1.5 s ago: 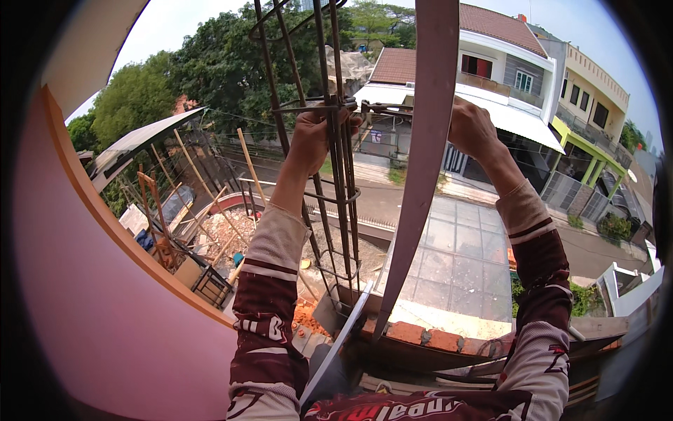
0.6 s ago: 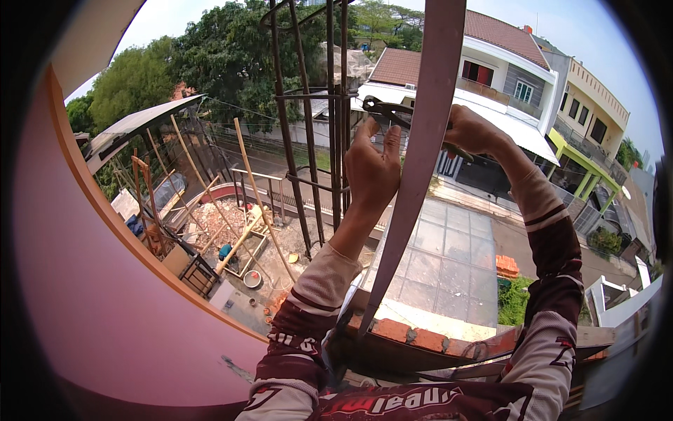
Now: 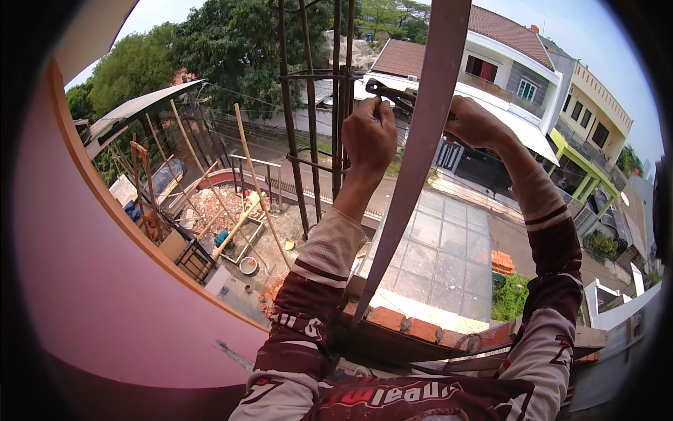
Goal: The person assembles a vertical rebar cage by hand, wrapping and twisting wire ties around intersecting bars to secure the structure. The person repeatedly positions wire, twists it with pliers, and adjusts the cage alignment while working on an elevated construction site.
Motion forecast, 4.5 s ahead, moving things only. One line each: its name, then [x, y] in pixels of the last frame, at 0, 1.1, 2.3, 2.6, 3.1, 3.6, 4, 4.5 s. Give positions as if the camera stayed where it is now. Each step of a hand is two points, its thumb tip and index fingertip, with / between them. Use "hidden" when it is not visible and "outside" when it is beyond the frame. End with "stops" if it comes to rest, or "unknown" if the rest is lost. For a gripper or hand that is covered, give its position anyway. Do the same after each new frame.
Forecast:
green-handled pliers: [407, 101] [411, 99] [407, 100] [404, 98] [410, 77] [407, 95] [408, 74] [412, 63]
thin tie wire: [370, 93] [370, 87] [366, 84] [364, 80] [366, 77] [398, 64] [377, 70] [380, 61]
left hand: [386, 101]/[382, 101] [384, 112]/[377, 99] [340, 79]/[350, 77] [341, 77]/[351, 73] [342, 76]/[352, 81] [343, 76]/[354, 83] [344, 75]/[355, 83] [349, 76]/[357, 81]
right hand: [434, 121]/[440, 124] [437, 134]/[432, 99] [430, 121]/[441, 120] [436, 136]/[435, 119] [452, 92]/[453, 66] [450, 136]/[446, 112] [460, 83]/[459, 55] [458, 54]/[455, 40]

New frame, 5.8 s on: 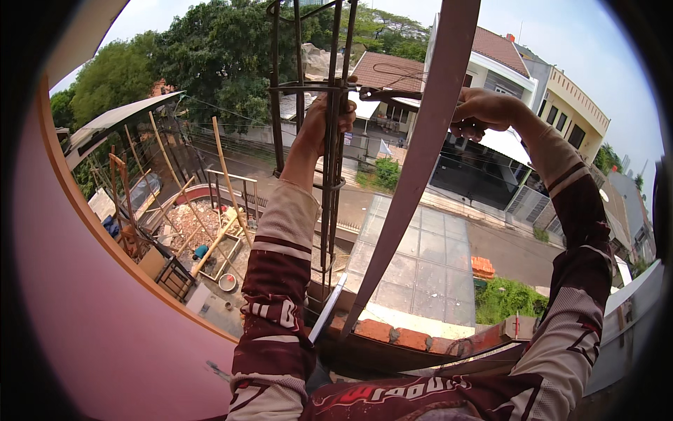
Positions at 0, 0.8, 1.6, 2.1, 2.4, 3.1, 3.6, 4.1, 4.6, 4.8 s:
green-handled pliers: [404, 97] [399, 111] [400, 79] [404, 99] [404, 86] [406, 76] [405, 100] [401, 99] [400, 98] [395, 108]
thin tie wire: [389, 74] [394, 82] [377, 71] [387, 65] [378, 67] [376, 79] [367, 89] [358, 85] [407, 88] [395, 81]
left hand: [343, 94]/[352, 87] [341, 90]/[355, 79] [339, 89]/[346, 96] [343, 89]/[348, 94] [345, 93]/[347, 95] [346, 89]/[346, 96] [340, 85]/[350, 100] [344, 91]/[343, 98] stops
right hand: [442, 113]/[451, 124] [427, 140]/[422, 132] [455, 92]/[456, 88] [448, 142]/[439, 114] [451, 105]/[453, 82] [452, 83]/[454, 77] [436, 125]/[439, 107] [436, 125]/[433, 99] [436, 118]/[440, 116] [430, 130]/[427, 143]

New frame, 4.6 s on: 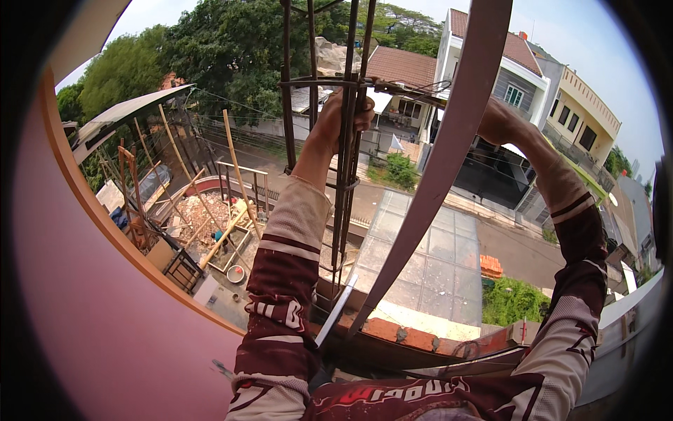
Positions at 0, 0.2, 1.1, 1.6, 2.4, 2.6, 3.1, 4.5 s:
green-handled pliers: [419, 96] [413, 108] [413, 104] [417, 86] [413, 108] [420, 92] [413, 109] [497, 246]
thin tie wire: [426, 86] [415, 78] [378, 77] [372, 78] [418, 80] [415, 66] [376, 79] [479, 231]
left hand: [365, 90]/[361, 95] [362, 86]/[361, 91] [366, 89]/[360, 89] [362, 86]/[359, 93] [368, 91]/[370, 95] [362, 85]/[364, 89] [360, 93]/[369, 87] [303, 183]/[312, 177]
right hand: [456, 119]/[459, 117] [450, 132]/[446, 144] [463, 107]/[449, 139] [474, 105]/[474, 79] [449, 154]/[446, 131] [467, 119]/[467, 87] [455, 127]/[440, 151] [457, 272]/[451, 266]

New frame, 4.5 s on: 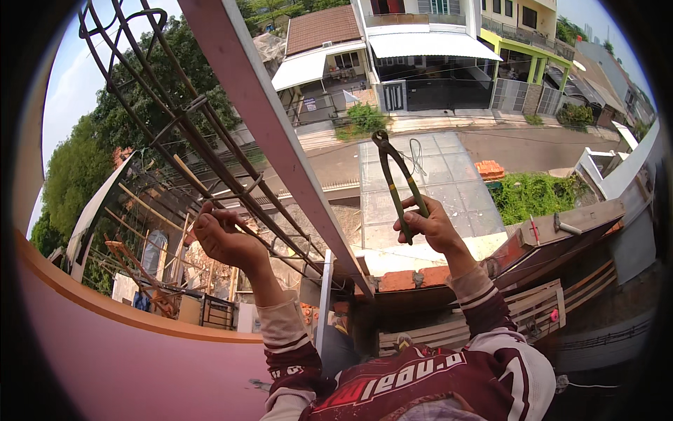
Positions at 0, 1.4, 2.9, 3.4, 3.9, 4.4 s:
green-handled pliers: [400, 181] [455, 309] [546, 225] [546, 232] stops
thin tie wire: [414, 158] [414, 271] [380, 305] [399, 291] [397, 295] [393, 302]
left hand: [204, 213]/[214, 201] [407, 278]/[407, 277] [383, 314]/[381, 316] [404, 298]/[399, 299] [398, 298]/[394, 297] [376, 301]/[375, 300]
right hand: [407, 213]/[402, 206] [463, 334]/[435, 326] [540, 234]/[546, 229] [406, 295]/[406, 297] [403, 291]/[398, 287] [405, 284]/[405, 287]

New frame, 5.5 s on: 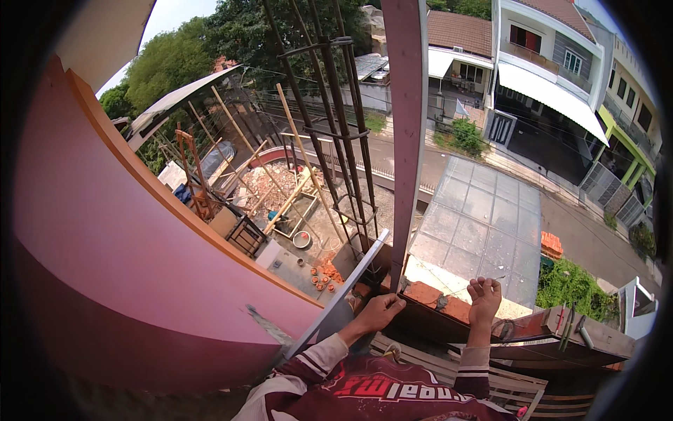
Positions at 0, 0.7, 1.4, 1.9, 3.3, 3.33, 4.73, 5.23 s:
thin tie wire: [461, 289] [544, 238] [512, 239] [494, 233] outside outside outside outside
left hand: [402, 302]/[400, 304] [344, 173]/[344, 164] [311, 56]/[330, 47] [319, 41]/[328, 52] outside outside outside unknown
right hand: [488, 279]/[486, 280] [538, 246]/[537, 243] [508, 248]/[507, 251] [490, 238]/[488, 242] outside/[356, 4] [358, 0]/[355, 5] outside outside

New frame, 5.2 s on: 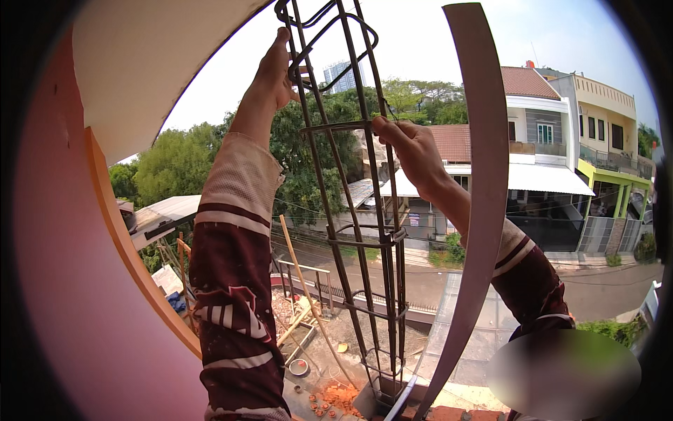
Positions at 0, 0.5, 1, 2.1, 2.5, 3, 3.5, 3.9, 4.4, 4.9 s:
thin tie wire: [389, 111] [394, 163] [369, 201] [374, 207] [370, 228] [361, 226] [359, 229] [365, 224] stops
left hand: [282, 31]/[300, 54] [326, 186]/[337, 190] [363, 216]/[363, 221] [337, 209]/[349, 214] [336, 233]/[344, 233] [338, 243]/[348, 236] [337, 242]/[344, 239] [342, 233]/[352, 232] [351, 228]/[359, 227] [325, 237]/[356, 229]
right hand: [376, 123]/[376, 141] [385, 177]/[379, 188] [385, 180]/[384, 189] [403, 201]/[397, 200] [387, 217]/[383, 213] [373, 216]/[378, 199] [368, 220]/[371, 210] [370, 212]/[376, 211] [367, 216]/[369, 217] [368, 215]/[371, 211]

